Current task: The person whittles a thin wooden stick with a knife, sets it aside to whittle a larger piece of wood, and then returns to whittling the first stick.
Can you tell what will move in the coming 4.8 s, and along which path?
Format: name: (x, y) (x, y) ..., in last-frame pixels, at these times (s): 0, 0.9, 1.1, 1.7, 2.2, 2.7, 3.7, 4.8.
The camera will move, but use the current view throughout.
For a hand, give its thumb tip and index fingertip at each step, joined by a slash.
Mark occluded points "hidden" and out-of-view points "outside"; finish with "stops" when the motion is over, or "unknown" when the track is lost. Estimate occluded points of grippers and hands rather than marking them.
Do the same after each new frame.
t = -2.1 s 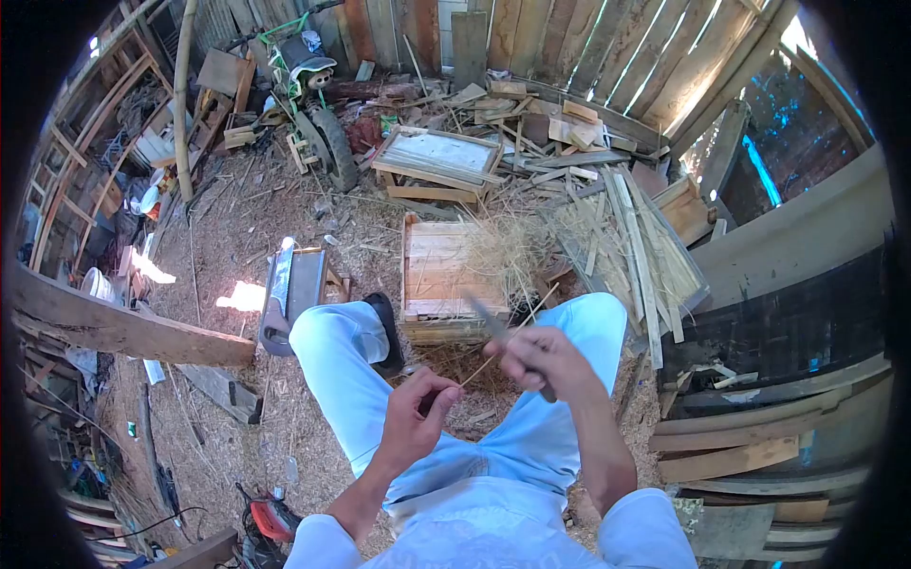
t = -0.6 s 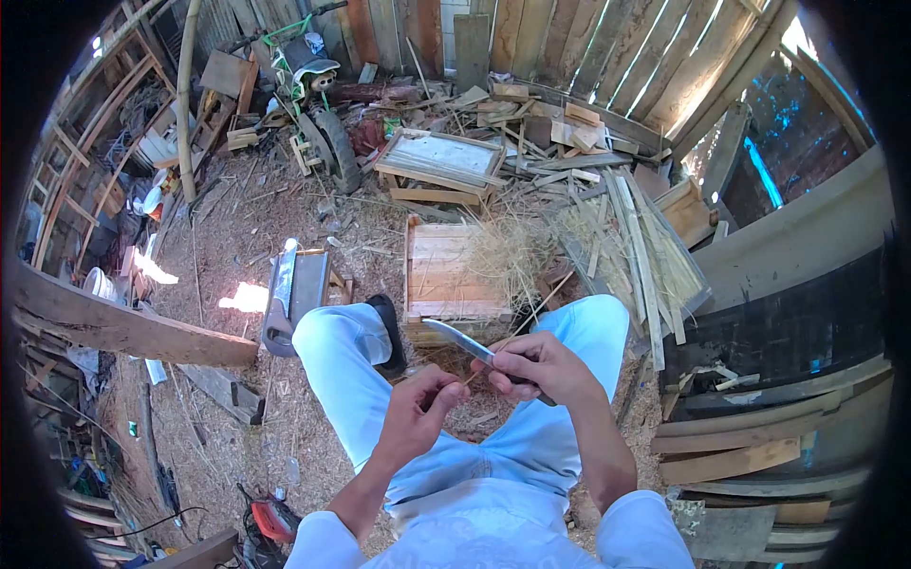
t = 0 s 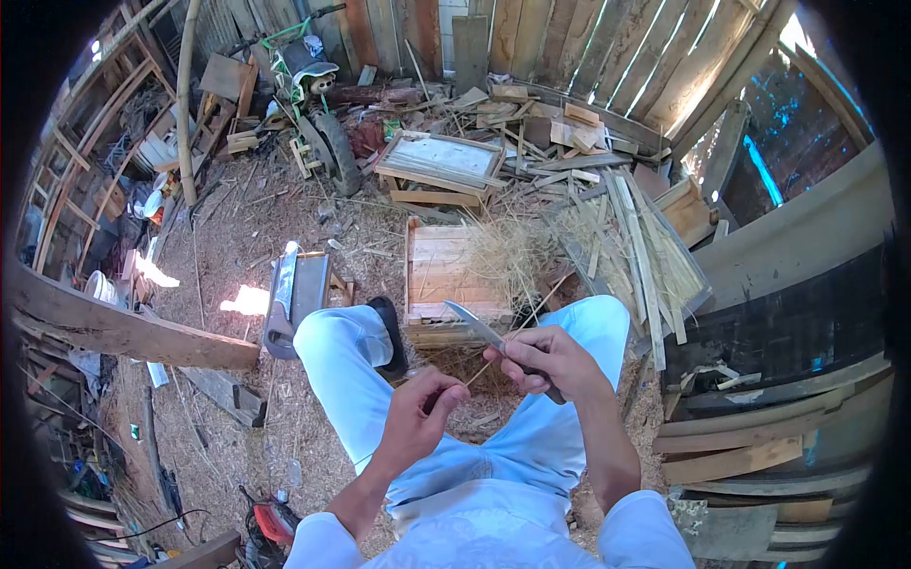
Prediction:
knife with dark handle: (504, 349) (537, 320) (472, 366) (591, 283) (500, 356) (523, 349) (481, 369) (497, 324)
thin wooden stick: (510, 339) (480, 337) (502, 336) (481, 347) (504, 349) (487, 337) (495, 338) (483, 334)
left hand: (460, 388)/(460, 390) (439, 378)/(442, 382) (458, 378)/(459, 380) (436, 393)/(442, 397) (459, 390)/(461, 397) (445, 382)/(451, 388) (457, 381)/(461, 389) (447, 382)/(450, 384)
right hand: (512, 343)/(492, 353) (537, 319)/(545, 288) (482, 363)/(459, 345) (589, 277)/(567, 281) (504, 353)/(485, 362) (528, 341)/(504, 330) (486, 371)/(463, 360) (499, 318)/(485, 327)

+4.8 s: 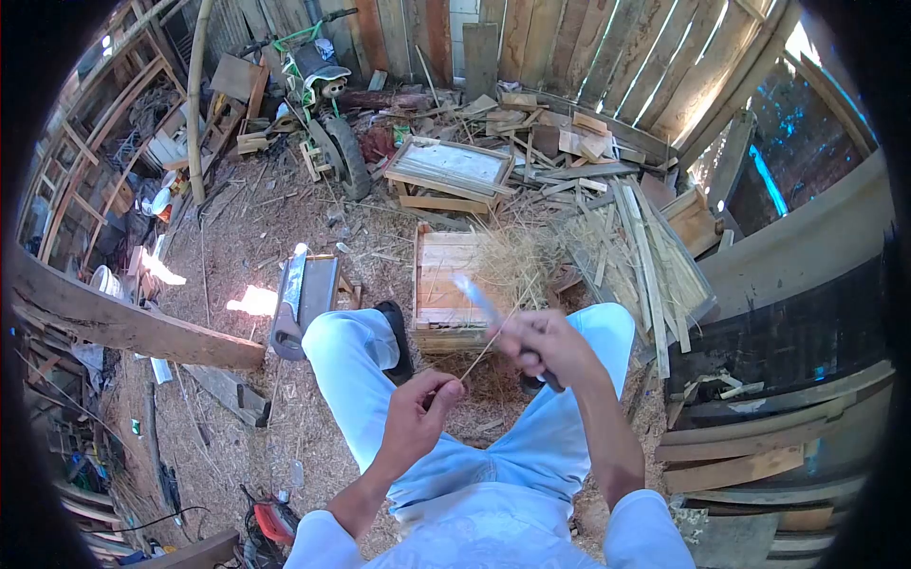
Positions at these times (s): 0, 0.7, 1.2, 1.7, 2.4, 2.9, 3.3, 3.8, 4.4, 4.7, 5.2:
knife with dark handle: (507, 329) (492, 353) (520, 338) (521, 336) (515, 344) (515, 343) (569, 311) (567, 323) (609, 295) (514, 349) (616, 300)
thin wooden stick: (492, 339) (496, 342) (509, 345) (509, 343) (507, 331) (516, 336) (527, 339) (528, 346) (524, 336) (540, 329) (530, 331)
left hand: (456, 385)/(459, 387) (455, 381)/(459, 386) (466, 387)/(470, 399) (469, 391)/(474, 397) (463, 380)/(468, 387) (474, 386)/(477, 387) (465, 390)/(465, 388) (464, 397)/(464, 390) (440, 382)/(444, 376) (468, 373)/(472, 367) (440, 378)/(445, 372)
right hand: (509, 323)/(494, 331) (494, 350)/(473, 353) (526, 334)/(506, 339) (527, 329)/(509, 335) (520, 343)/(496, 332) (523, 344)/(501, 343) (569, 310)/(546, 309) (577, 316)/(549, 319) (614, 290)/(590, 291) (530, 347)/(502, 347) (623, 290)/(600, 286)

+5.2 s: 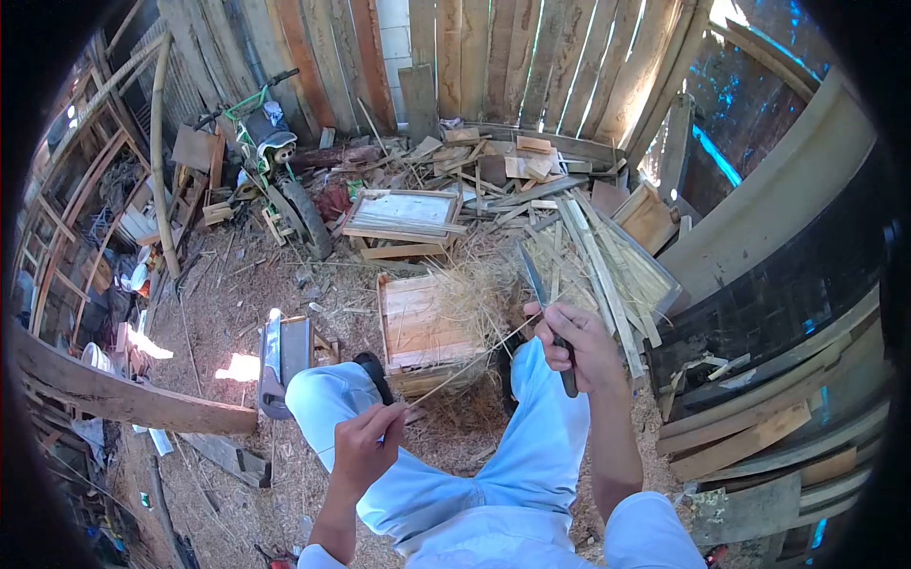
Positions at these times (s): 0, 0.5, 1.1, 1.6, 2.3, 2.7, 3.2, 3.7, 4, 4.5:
knife with dark handle: (549, 316) (507, 300) (436, 350) (430, 376) (503, 305) (518, 291) (493, 276) (454, 343) (466, 363) (472, 368)
thin wooden stick: (475, 360) (442, 348) (446, 341) (454, 336) (445, 346) (440, 347) (396, 317) (341, 259) (327, 270) (314, 276)
left hand: (401, 415)/(404, 408) (374, 409)/(374, 406) (384, 382)/(380, 379) (405, 397)/(401, 391) (382, 409)/(381, 403) (364, 409)/(362, 405) (335, 361)/(338, 358) (370, 291)/(376, 291) (278, 220)/(283, 219) (225, 201)/(231, 189)
right hand: (553, 306)/(532, 306) (510, 291)/(491, 292) (444, 352)/(426, 351) (433, 371)/(420, 384) (505, 299)/(484, 300) (521, 286)/(497, 286) (490, 272)/(478, 272) (436, 354)/(438, 357) (451, 373)/(451, 375) (458, 377)/(458, 377)

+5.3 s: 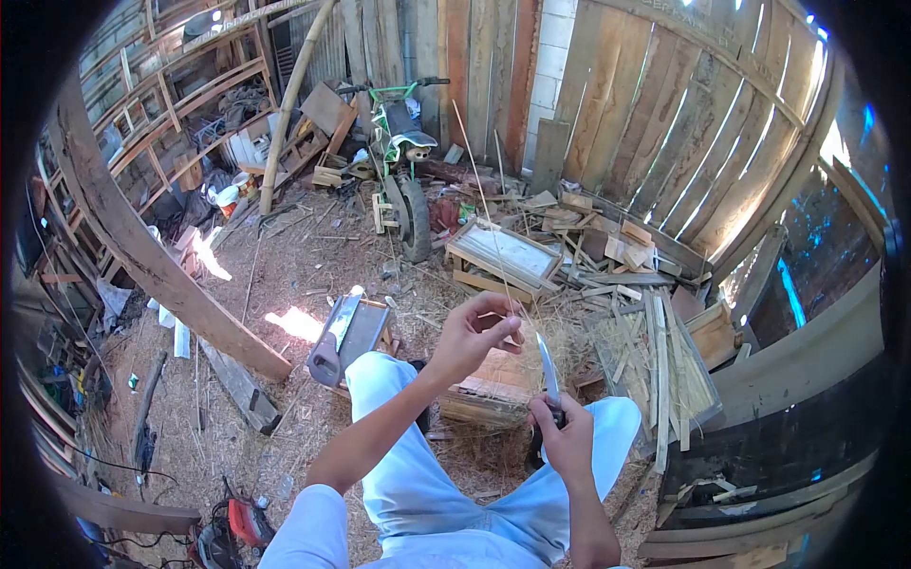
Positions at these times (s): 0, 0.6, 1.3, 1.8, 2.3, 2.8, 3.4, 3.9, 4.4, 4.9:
knife with dark handle: (554, 397) (576, 407) (571, 394) (564, 400) (548, 401) (592, 386) (541, 428) (601, 407) (601, 402) (553, 419)
thin wooden stick: (497, 260) (469, 294) (471, 284) (462, 273) (461, 276) (468, 407) (538, 422) (528, 432) (533, 434) (546, 419)
left hand: (517, 319)/(516, 307) (416, 222)/(421, 222) (435, 234)/(441, 234) (397, 180)/(401, 175) (401, 184)/(408, 178) (528, 346)/(531, 344) (518, 440)/(522, 432) (507, 449)/(510, 442) (493, 453)/(497, 451) (494, 446)/(496, 440)
right hand: (536, 399)/(535, 402) (564, 413)/(562, 415) (562, 397)/(563, 398) (557, 405)/(558, 405) (542, 408)/(543, 408) (599, 386)/(586, 364) (550, 427)/(524, 423) (616, 400)/(595, 389) (608, 400)/(588, 392) (559, 420)/(536, 412)

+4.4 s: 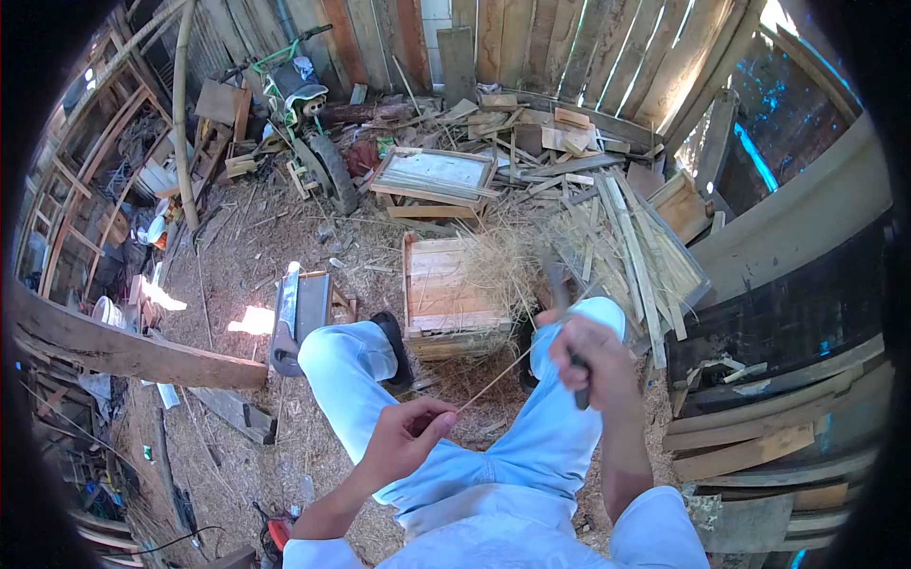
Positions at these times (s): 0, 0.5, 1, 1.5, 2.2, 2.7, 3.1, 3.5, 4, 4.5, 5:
knife with dark handle: (565, 324) (510, 360) (491, 389) (499, 371) (581, 320) (569, 324) (582, 315) (564, 309) (547, 274) (605, 245) (451, 295)
thin wooden stick: (495, 380) (506, 359) (487, 384) (489, 377) (489, 363) (503, 362) (494, 360) (490, 338) (481, 303) (465, 292) (484, 269)
left hand: (456, 415)/(461, 410) (454, 406)/(454, 399) (453, 403)/(455, 396) (448, 400)/(449, 393) (418, 393)/(423, 385) (423, 400)/(425, 391) (418, 395)/(422, 389) (392, 381)/(400, 369) (371, 362)/(372, 356) (346, 345)/(345, 343) (396, 299)/(392, 295)
right hand: (573, 322)/(546, 315) (517, 361)/(488, 355) (500, 381)/(469, 377) (505, 369)/(478, 371) (581, 319)/(550, 317) (580, 322)/(546, 322) (593, 309)/(561, 303) (573, 302)/(543, 296) (548, 270)/(521, 271) (611, 234)/(586, 230) (456, 287)/(436, 287)

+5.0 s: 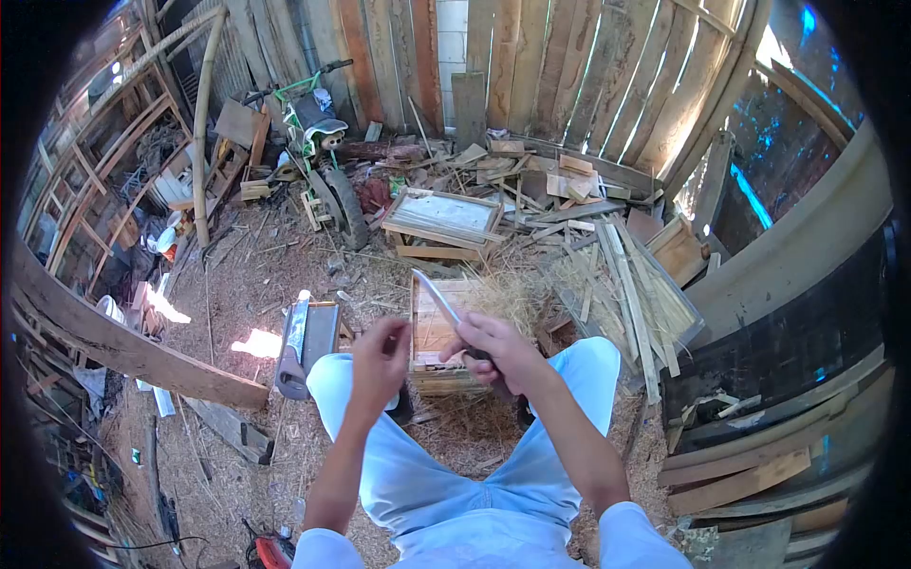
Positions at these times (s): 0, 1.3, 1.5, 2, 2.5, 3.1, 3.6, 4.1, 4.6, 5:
knife with dark handle: (461, 327) (450, 315) (504, 297) (598, 255) (480, 297) (589, 251) (491, 266) (536, 297) (522, 237) (491, 221)
thin wooden stick: (491, 306) (498, 306) (482, 307) (460, 296) (496, 299) (445, 290) (401, 235) (425, 253) (452, 231) (443, 220)
left hand: (410, 329)/(406, 325) (421, 336)/(420, 329) (403, 348)/(403, 340) (344, 350)/(343, 349) (417, 333)/(415, 328) (324, 334)/(324, 334) (439, 286)/(440, 284) (365, 215)/(370, 218) (390, 194)/(377, 185) (450, 215)/(452, 200)
right hand: (466, 320)/(448, 320) (455, 314)/(437, 309) (507, 288)/(488, 284) (596, 242)/(579, 237) (481, 292)/(466, 289) (587, 238)/(578, 233) (483, 277)/(486, 281) (520, 301)/(521, 299) (514, 241)/(517, 238) (487, 221)/(493, 222)

